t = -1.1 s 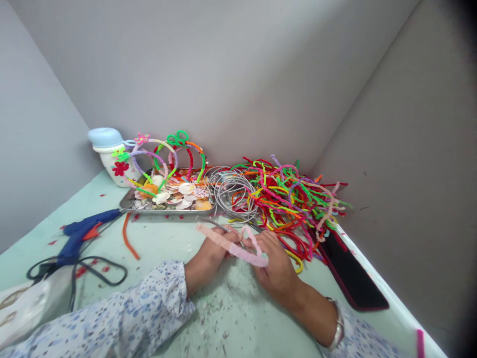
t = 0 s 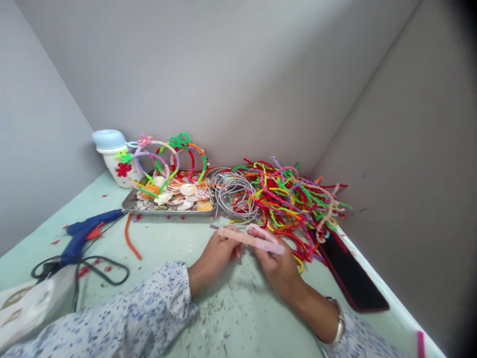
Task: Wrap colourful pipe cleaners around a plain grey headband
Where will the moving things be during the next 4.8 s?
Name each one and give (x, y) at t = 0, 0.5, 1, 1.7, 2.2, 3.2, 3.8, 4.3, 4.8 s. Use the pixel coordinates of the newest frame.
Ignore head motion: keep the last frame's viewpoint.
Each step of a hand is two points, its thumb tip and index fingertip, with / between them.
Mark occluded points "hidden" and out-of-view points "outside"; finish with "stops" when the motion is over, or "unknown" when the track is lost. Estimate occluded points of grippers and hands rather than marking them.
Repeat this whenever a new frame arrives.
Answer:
headband partly wrapped in pastel pipe cleaners: (250, 240) (252, 237) (243, 253) (268, 215) (269, 221) (262, 229) (260, 237) stops
light pink pipe cleaner: (255, 229) (253, 228) (255, 232) (259, 221) (257, 218) (250, 214) (247, 216) (246, 218) (244, 224)
left hand: (242, 236)/(244, 244) (244, 239)/(241, 248) (243, 238)/(237, 247) (250, 239)/(248, 235) (248, 238)/(250, 235) (246, 236)/(250, 238) (246, 235)/(250, 238) (246, 236)/(250, 237) (247, 236)/(249, 241)
right hand: (256, 244)/(248, 232) (255, 244)/(247, 243) (253, 249)/(247, 243) (257, 238)/(253, 238) (257, 235)/(254, 235) (256, 237)/(250, 241) (260, 241)/(254, 242) stops

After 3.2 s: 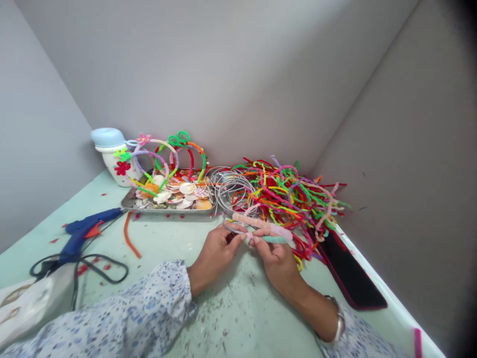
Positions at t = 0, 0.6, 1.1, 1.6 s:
headband partly wrapped in pastel pipe cleaners: (261, 228) (259, 236) stops
light pink pipe cleaner: (249, 213) (247, 215) (245, 217) (243, 222)

